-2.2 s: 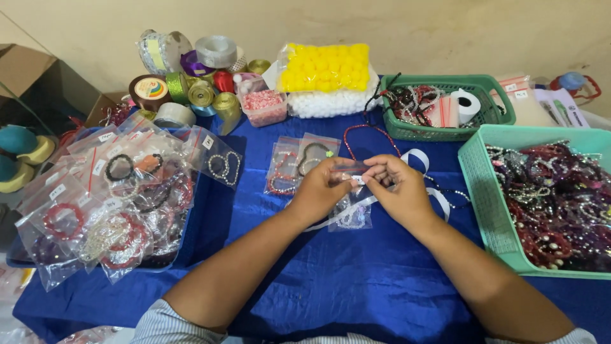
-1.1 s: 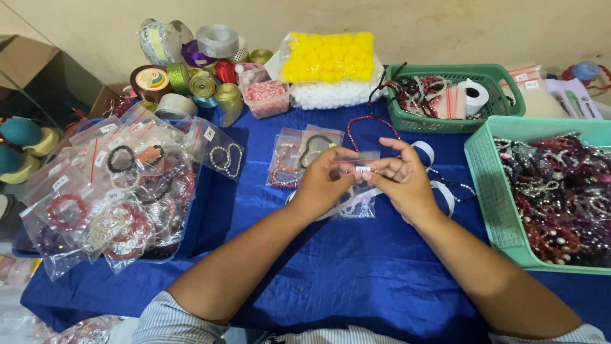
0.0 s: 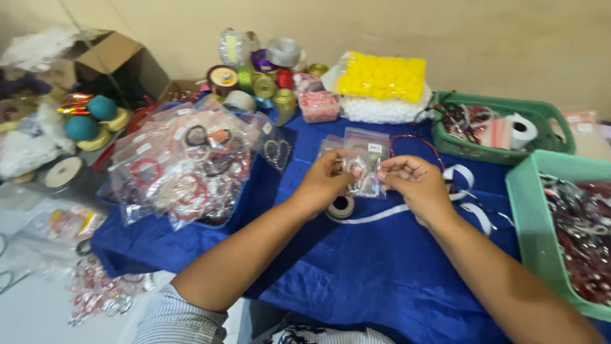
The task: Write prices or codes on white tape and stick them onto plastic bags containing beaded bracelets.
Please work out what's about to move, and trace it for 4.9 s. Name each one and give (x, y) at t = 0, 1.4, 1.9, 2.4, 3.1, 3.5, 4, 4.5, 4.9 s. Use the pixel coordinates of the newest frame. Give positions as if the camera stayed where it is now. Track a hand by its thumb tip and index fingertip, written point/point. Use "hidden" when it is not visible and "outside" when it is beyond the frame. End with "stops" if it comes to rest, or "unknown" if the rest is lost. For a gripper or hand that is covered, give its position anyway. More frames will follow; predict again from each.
roll of white label tape: (340, 205) (340, 205) (387, 215) (395, 213) (397, 212) stops
black marker with white cap: hidden hidden (409, 187) (426, 189) (437, 222) (440, 221) (457, 208) (450, 212) (452, 211)
left hand: (359, 175)/(358, 159) (352, 173)/(325, 119) (397, 226)/(394, 206) (395, 218)/(395, 213) (399, 212)/(397, 211) (398, 215)/(396, 211) stops
right hand: (383, 176)/(383, 166) (352, 153)/(347, 135) (437, 190)/(428, 180) (445, 182)/(443, 178) (413, 214)/(419, 207) (419, 212)/(423, 207) (447, 192)/(421, 195) (418, 217)/(417, 212) (418, 215)/(418, 212)

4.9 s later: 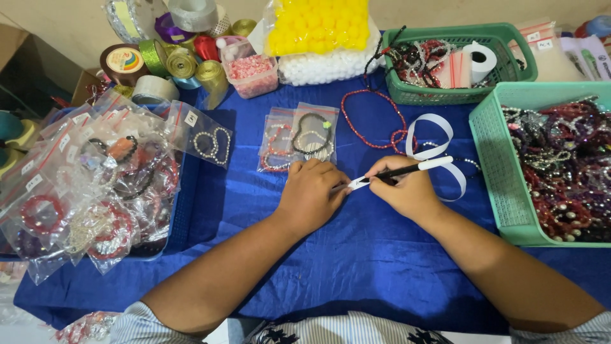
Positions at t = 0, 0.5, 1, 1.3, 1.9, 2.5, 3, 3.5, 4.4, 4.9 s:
roll of white label tape: (352, 184) (353, 185) (353, 184) (352, 185) (349, 183) (290, 185) (289, 185) (287, 186) (319, 203) (301, 183)
black marker with white cap: (405, 170) (410, 168) (419, 167) (380, 158) (358, 187) stops
left hand: (349, 193)/(345, 187) (349, 194)/(346, 186) (347, 193)/(346, 185) (347, 195)/(345, 186) (348, 189)/(346, 183) (347, 189)/(352, 185) (344, 192)/(352, 184) (347, 194)/(351, 178) (337, 170)/(335, 167) (317, 120)/(297, 104)
right hand: (371, 182)/(370, 178) (373, 178)/(373, 176) (376, 175)/(376, 170) (392, 153)/(386, 136) (360, 192)/(365, 176) (356, 189)/(361, 172) (360, 187)/(364, 168) (366, 186)/(369, 169) (349, 170)/(346, 148) (338, 112)/(341, 96)

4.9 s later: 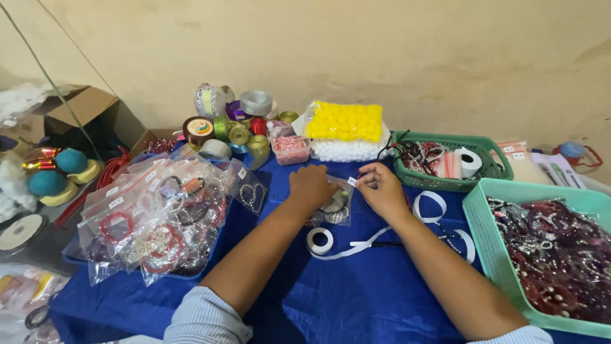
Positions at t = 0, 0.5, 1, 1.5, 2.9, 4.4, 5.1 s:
plastic bag with black bracelet and green charm: (334, 201) (333, 201) (335, 197) (339, 198) (355, 224) (350, 227) (259, 184)
left hand: (340, 188)/(325, 174) (337, 192)/(331, 179) (336, 165)/(335, 167) (346, 174)/(340, 170) (362, 199)/(356, 186) (349, 225)/(349, 210) (240, 203)/(219, 179)
right hand: (357, 183)/(361, 172) (357, 186)/(360, 175) (359, 182)/(360, 169) (359, 181)/(364, 168) (374, 199)/(379, 180) (372, 222)/(380, 209) (276, 188)/(272, 174)

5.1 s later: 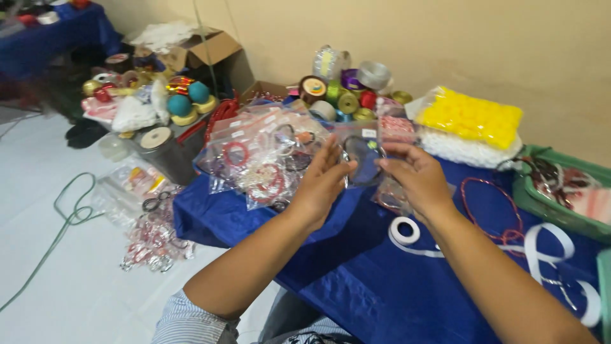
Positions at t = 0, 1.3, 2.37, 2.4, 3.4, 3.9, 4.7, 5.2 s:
plastic bag with black bracelet and green charm: (361, 155) (254, 129) stops
roll of white label tape: (404, 230) (404, 230) (462, 250) (462, 250) (468, 256) stops
black marker with white cap: (507, 248) (507, 248) (509, 269) (512, 272) (577, 271) (541, 267) (544, 269) (548, 270)
left hand: (351, 165)/(332, 138) (426, 204)/(417, 150) (462, 250)/(471, 246) (462, 251)/(471, 247) (466, 259)/(470, 255) stops
right hand: (386, 163)/(385, 148) (423, 189)/(416, 173) (506, 278)/(509, 266) (506, 278)/(510, 265) (555, 253)/(517, 245) (488, 265)/(487, 263) (493, 264)/(493, 263) (495, 262)/(496, 260)

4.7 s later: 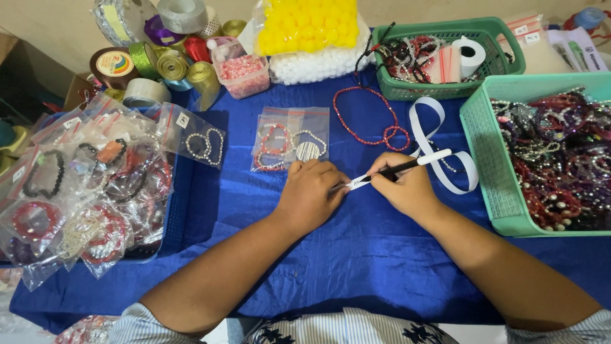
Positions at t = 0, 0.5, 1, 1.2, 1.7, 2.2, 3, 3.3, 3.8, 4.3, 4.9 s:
plastic bag with striped-disc bead bracelet: (308, 140) (308, 140) (308, 140) (308, 140) (308, 140) (308, 140) (312, 140) (312, 133) (311, 139) (315, 133) (323, 129)
roll of white label tape: (350, 184) (351, 185) (349, 189) (348, 186) (346, 183) (346, 182) (303, 183) stops
black marker with white cap: (405, 166) (408, 166) (365, 141) (346, 166) stops
left hand: (347, 193)/(346, 185) (346, 193)/(346, 186) (347, 197)/(344, 192) (347, 193)/(345, 190) (345, 188)/(349, 182) (338, 188)/(351, 179) (320, 165)/(316, 151) (305, 128)/(285, 115) (310, 131)/(295, 114) (319, 112)/(309, 109) (327, 111)/(324, 100)
right hand: (372, 177)/(372, 177) (373, 175)/(373, 173) (391, 150)/(389, 136) (381, 154)/(378, 144) (351, 190)/(357, 173) (362, 180)/(365, 163) (359, 185)/(350, 173) (336, 141)/(336, 137) (328, 119)/(322, 112) (328, 116)/(328, 111) (329, 112)/(327, 106)

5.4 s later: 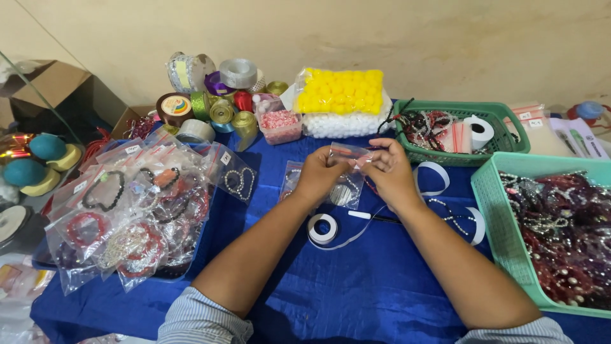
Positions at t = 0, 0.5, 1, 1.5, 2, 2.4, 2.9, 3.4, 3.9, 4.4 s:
plastic bag with striped-disc bead bracelet: (346, 181) (347, 180) (339, 174) (292, 176) (154, 172) (152, 251) stops
roll of white label tape: (323, 227) (323, 227) (323, 227) (323, 227) (323, 227) (323, 227) (323, 227) (370, 220) (361, 225) (361, 227)
black marker with white cap: (373, 217) (373, 217) (373, 217) (373, 217) (373, 217) (373, 217) (373, 217) (373, 217) (382, 223) (384, 229)
left hand: (352, 164)/(352, 156) (348, 169)/(346, 159) (337, 165)/(335, 154) (285, 177)/(283, 163) (147, 186)/(111, 162) (130, 198)/(44, 178) (292, 191)/(245, 145) (371, 225)/(364, 194) (363, 230)/(359, 228) (361, 231)/(362, 226)
right hand: (361, 164)/(372, 143) (361, 165)/(369, 145) (353, 181)/(356, 162) (309, 177)/(311, 158) (189, 166)/(186, 143) (179, 170)/(175, 156) (293, 181)/(287, 164) (387, 215)/(390, 210) (389, 233)/(387, 220) (384, 236)/(377, 214)

